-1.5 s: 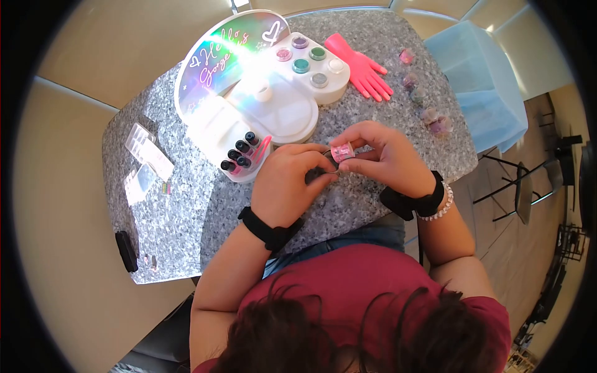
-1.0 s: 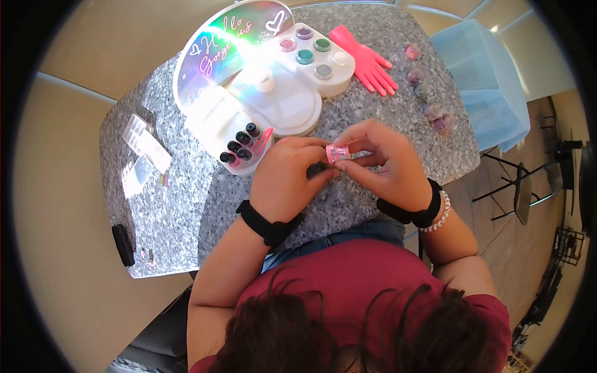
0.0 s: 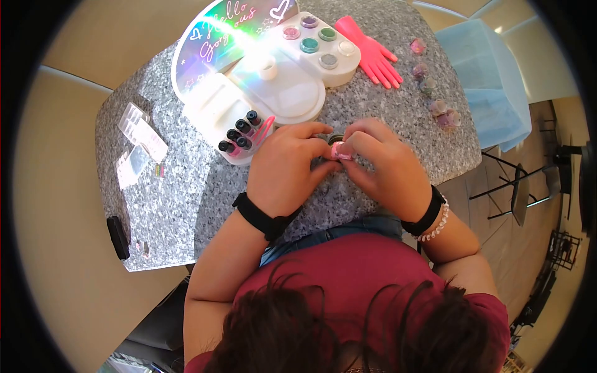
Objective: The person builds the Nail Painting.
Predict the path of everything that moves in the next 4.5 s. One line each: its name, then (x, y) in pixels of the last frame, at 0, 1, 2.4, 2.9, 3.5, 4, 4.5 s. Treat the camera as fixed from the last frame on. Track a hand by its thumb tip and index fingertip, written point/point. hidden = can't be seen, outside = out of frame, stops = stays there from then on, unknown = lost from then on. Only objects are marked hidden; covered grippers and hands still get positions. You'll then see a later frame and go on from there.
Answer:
pink sticker roll: (418, 47) (418, 47) (327, 129) (339, 121) (310, 125) (336, 146) (317, 125)
left hand: (333, 165)/(329, 151) (330, 166)/(318, 159) (334, 144)/(328, 106) (320, 126)/(328, 111) (320, 135)/(310, 105) (340, 172)/(330, 143) (318, 125)/(325, 116)
right hand: (345, 159)/(346, 149) (345, 160)/(341, 151) (347, 131)/(334, 86) (376, 113)/(375, 108) (328, 154)/(311, 146) (352, 147)/(338, 147) (338, 150)/(342, 137)

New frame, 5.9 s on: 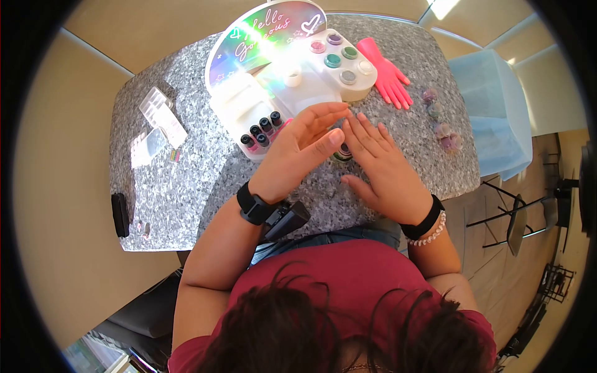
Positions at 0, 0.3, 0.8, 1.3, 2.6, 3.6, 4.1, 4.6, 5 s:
green sticker roll: (342, 153) (349, 152) (277, 111) hidden (252, 113) stops
large purple sticker roll: (451, 143) (451, 143) (451, 143) hidden (363, 150) (355, 145) (355, 153) (356, 169) (359, 171)
left hand: (338, 128)/(343, 104) (341, 133)/(337, 96) (287, 130)/(269, 92) (240, 130)/(252, 113) (354, 151)/(356, 125) (345, 140)/(348, 126) (350, 151)/(352, 131) (350, 165)/(356, 147) (353, 163)/(360, 150)
right hand: (347, 172)/(345, 124) (348, 160)/(349, 138) (354, 157)/(364, 120) (439, 151)/(455, 128) (376, 172)/(382, 155) (374, 164)/(379, 151) (371, 166)/(376, 161) (365, 182)/(368, 176) (444, 131)/(449, 118)

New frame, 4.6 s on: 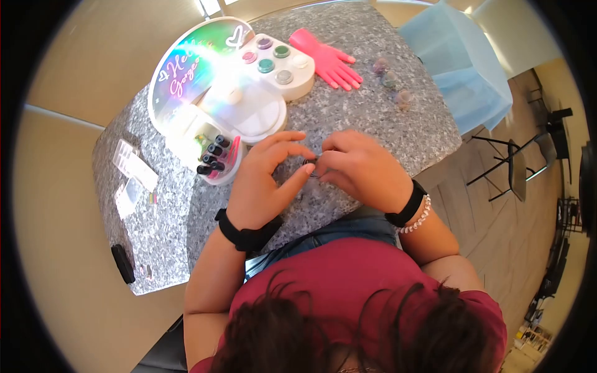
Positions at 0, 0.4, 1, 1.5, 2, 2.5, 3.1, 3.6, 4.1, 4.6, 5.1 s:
pale lilac sticker roll: (403, 99) (405, 95) (326, 149) (320, 165) hidden hidden hidden hidden hidden hidden hidden
teal sticker roll: (390, 81) (390, 81) (390, 81) (390, 81) (390, 81) (390, 81) (390, 81) (290, 145) (305, 153) (302, 173) (292, 164)
left hand: (304, 165)/(305, 145) (303, 163)/(307, 148) (307, 170)/(308, 156) (304, 180)/(302, 155) (307, 183)/(301, 145) (300, 175)/(291, 134) (295, 164)/(283, 123) (283, 147)/(288, 125) (291, 158)/(299, 138) (315, 206)/(314, 165) (286, 155)/(280, 156)
right hand: (326, 177)/(327, 170) (404, 98)/(406, 83) (329, 162)/(320, 132) (330, 172)/(316, 155) (314, 181)/(306, 162) (315, 202)/(293, 158) (382, 82)/(390, 72) (300, 156)/(282, 135) (338, 126)/(344, 115) (308, 167)/(307, 160) (290, 195)/(299, 170)

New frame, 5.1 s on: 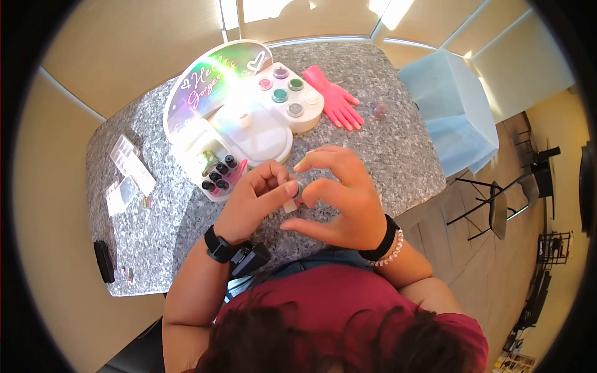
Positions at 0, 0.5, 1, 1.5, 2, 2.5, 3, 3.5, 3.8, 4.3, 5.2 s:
teal sticker roll: (295, 193) (293, 181) (300, 199) (302, 191) hidden hidden hidden hidden hidden hidden hidden
purple patterned sticker roll: (380, 112) (380, 112) (380, 112) (380, 112) (380, 112) (380, 112) (359, 114) (287, 172) (290, 171) (280, 172) (290, 177)
left hand: (292, 184)/(285, 184) (276, 164)/(280, 158) (296, 192)/(291, 173) (291, 174)/(291, 162) (297, 183)/(298, 172) (274, 163)/(283, 162) (273, 164)/(284, 155) (276, 175)/(294, 159) (260, 167)/(283, 150) (286, 185)/(286, 160) (318, 230)/(297, 217)
right hand: (293, 221)/(307, 200) (305, 191)/(310, 183) (305, 204)/(297, 185) (311, 199)/(316, 181) (301, 198)/(311, 179) (318, 171)/(338, 165) (358, 120)/(356, 107) (303, 172)/(291, 165) (318, 176)/(312, 171) (306, 191)/(297, 189) (303, 214)/(296, 211)

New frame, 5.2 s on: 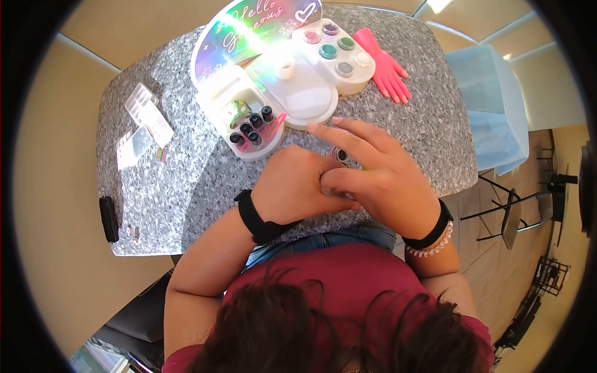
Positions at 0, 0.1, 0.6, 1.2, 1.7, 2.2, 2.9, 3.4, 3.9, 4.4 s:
large purple sticker roll: (341, 155) (341, 155) (341, 155) (341, 155) (341, 155) (341, 155) (339, 155) (337, 155) (337, 157) (309, 133)
purple patterned sticker roll: (338, 140) (340, 141) (345, 145) (344, 159) (349, 176) (353, 192) (365, 153) (347, 156) (350, 157) hidden
left hand: (358, 204)/(335, 187) (355, 206)/(333, 189) (346, 159)/(350, 132) (345, 168)/(351, 151) (345, 162)/(353, 142) (350, 205)/(349, 190) (348, 159)/(365, 147) (346, 161)/(342, 104) (343, 163)/(343, 114) (337, 161)/(337, 114)
right hand: (345, 184)/(340, 180) (347, 184)/(342, 179) (364, 159)/(361, 157) (350, 160)/(341, 142) (354, 158)/(350, 142) (358, 179)/(350, 181) (363, 152)/(360, 133) (356, 156)/(353, 146) (355, 158)/(351, 148) (355, 169)/(347, 156)

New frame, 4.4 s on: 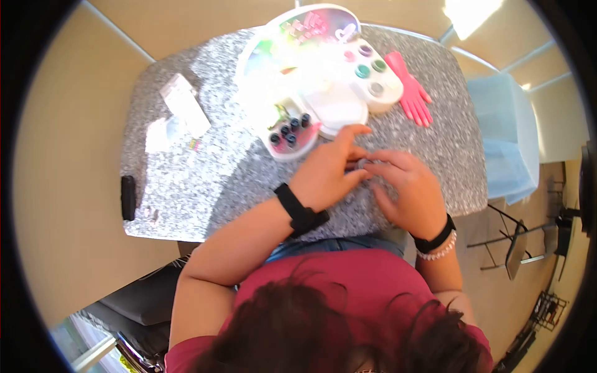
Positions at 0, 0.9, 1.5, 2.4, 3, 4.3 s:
large purple sticker roll: (340, 144) (294, 97) (281, 106) (270, 88) stops
clear compartment box of nails: (177, 91) (177, 91) (177, 91) (176, 91) (172, 56) (249, 56)
left hand: (361, 172)/(367, 130) (265, 114)/(281, 105) (257, 125)/(265, 109) (176, 114)/(170, 71) (147, 69)/(138, 43) (176, 147)/(170, 119)
right hand: (378, 180)/(373, 167) (302, 103)/(297, 81) (292, 112)/(287, 98) (400, 105)/(403, 98) (414, 119)/(415, 105) (398, 101)/(395, 90)

